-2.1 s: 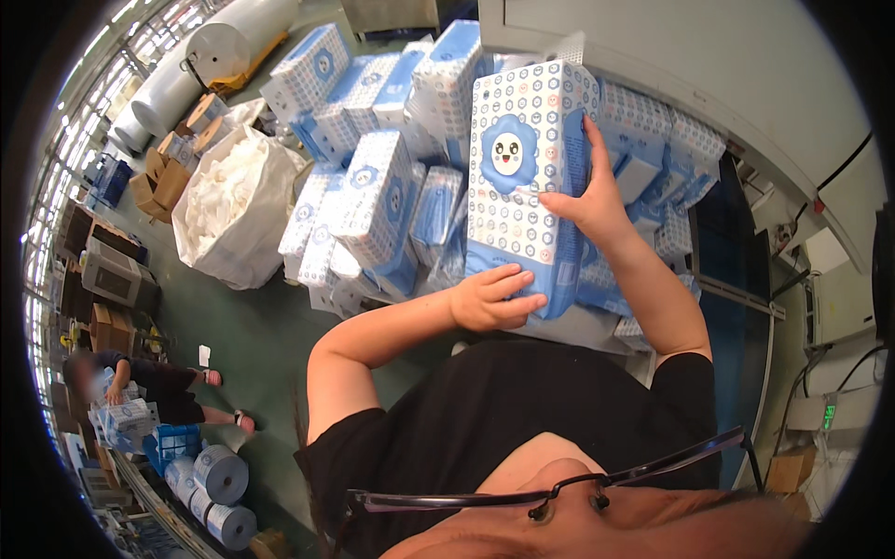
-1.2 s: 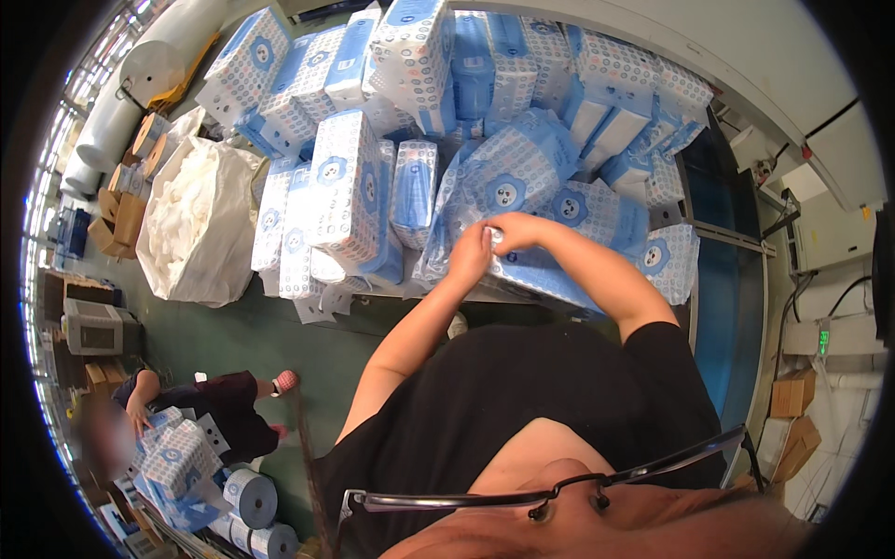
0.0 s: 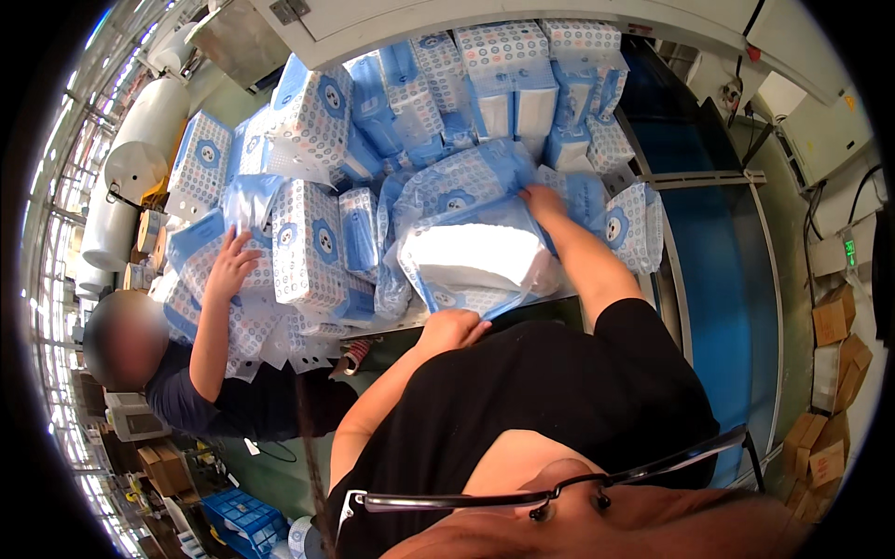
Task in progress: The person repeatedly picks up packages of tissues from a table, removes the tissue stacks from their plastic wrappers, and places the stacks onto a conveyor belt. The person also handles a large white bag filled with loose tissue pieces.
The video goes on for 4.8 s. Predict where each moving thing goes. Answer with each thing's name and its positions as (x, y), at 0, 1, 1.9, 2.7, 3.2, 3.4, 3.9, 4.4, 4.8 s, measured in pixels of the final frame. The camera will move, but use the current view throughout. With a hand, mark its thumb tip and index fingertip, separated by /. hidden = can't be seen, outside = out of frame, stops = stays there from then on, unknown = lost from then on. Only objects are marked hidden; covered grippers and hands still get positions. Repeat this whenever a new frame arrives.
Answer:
blue and white printed plastic tissue wrapper: (473, 252) (504, 255) (491, 237) (484, 218) (506, 208) (503, 197) (523, 205) (517, 221) (517, 221)
stack of white folded tissues: (475, 254) (515, 258) (504, 274) (477, 264) (465, 269) (461, 271) (465, 271) stops
left hand: (487, 325)/(468, 328) (423, 279)/(428, 285) (427, 272)/(439, 275) (439, 268)/(419, 243) (539, 289)/(534, 275) (534, 290)/(530, 280) (530, 286)/(527, 252) (455, 280)/(450, 278) (399, 291)/(395, 291)
right hand: (518, 191)/(524, 191) (568, 244)/(574, 234) (577, 238)/(572, 227) (558, 201)/(540, 204) (552, 184)/(548, 197) (552, 148)/(547, 153) (568, 219)/(580, 209) (524, 265)/(534, 249) (526, 267)/(544, 240)

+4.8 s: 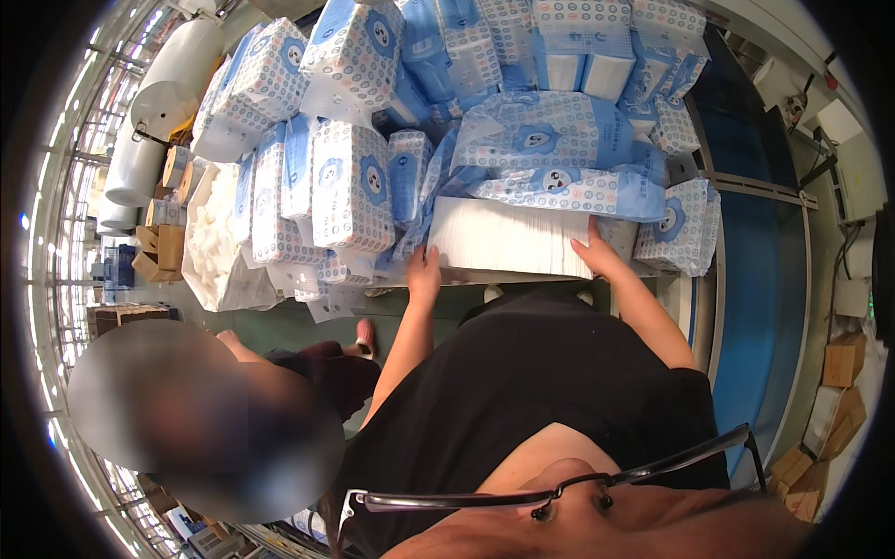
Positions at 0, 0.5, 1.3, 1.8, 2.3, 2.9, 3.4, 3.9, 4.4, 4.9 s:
blue and white printed plastic tissue wrapper: (566, 190) (566, 190) (566, 190) (566, 190) (566, 190) (566, 190) (566, 190) (566, 190) (555, 235) (545, 218)
stack of white folded tissues: (510, 238) (527, 250) (536, 254) (621, 219) (791, 311) (756, 340) (736, 406) (749, 454) hidden hidden
left hand: (433, 247)/(428, 246) (474, 246)/(460, 244) (485, 281)/(461, 254) (508, 219)/(487, 176) (770, 281)/(779, 216) (727, 320)/(711, 322) (735, 344)/(721, 350) (595, 256)/(611, 216) (521, 269)/(537, 224) (466, 206)/(478, 191)
right hand: (568, 241)/(590, 214) (571, 228)/(589, 224) (581, 273)/(598, 243) (645, 256)/(704, 220) (783, 336)/(791, 331) (770, 323)/(771, 318) (752, 369)/(762, 378) (671, 307)/(672, 300) (597, 222)/(604, 213) (672, 256)/(669, 248)

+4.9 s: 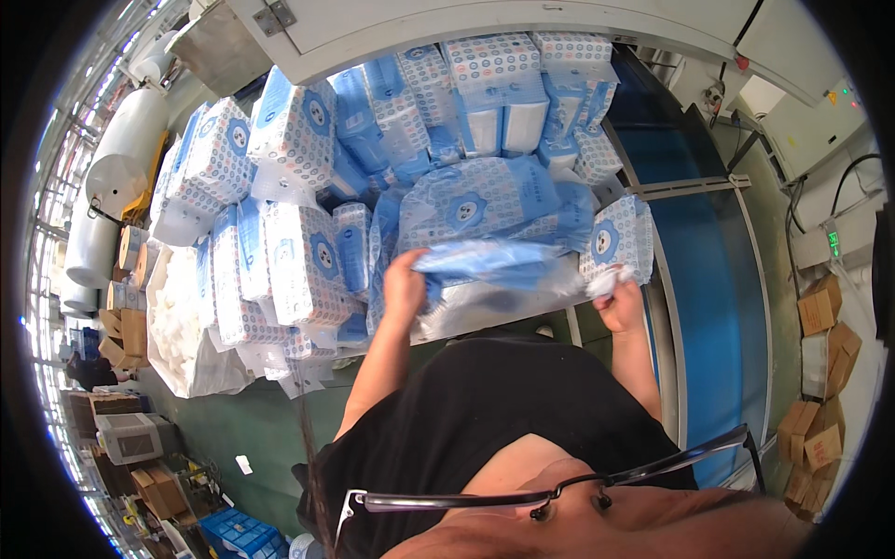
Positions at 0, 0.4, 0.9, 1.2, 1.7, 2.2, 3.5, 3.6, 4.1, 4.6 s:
blue and white printed plastic tissue wrapper: (489, 266) (471, 202) hidden hidden hidden hidden hidden hidden hidden hidden
bunch of empty blue plastic wrappers: (475, 205) (475, 205) (491, 245) (488, 267) (348, 276) (424, 289) (301, 464) (285, 465) (222, 350) (282, 316)
small crumpled white tissue: (606, 282) (584, 294) (579, 331) (577, 328) (531, 301) hidden (429, 297) (397, 282) (299, 297) (285, 317)
left hand: (414, 267)/(424, 251) (469, 233)/(443, 179) (490, 271)/(472, 235) (484, 283)/(482, 276) (386, 305)/(392, 292) (411, 303)/(412, 296) (320, 451)/(305, 448) (298, 456)/(284, 453) (216, 337)/(217, 331) (267, 334)/(266, 334)
right hand: (615, 273)/(611, 266) (606, 274)/(590, 283) (583, 315)/(581, 315) (581, 314)/(580, 313) (519, 297)/(527, 265) (460, 309)/(451, 271) (422, 284)/(407, 272) (405, 278)/(384, 268) (309, 301)/(297, 302) (284, 316)/(285, 317)

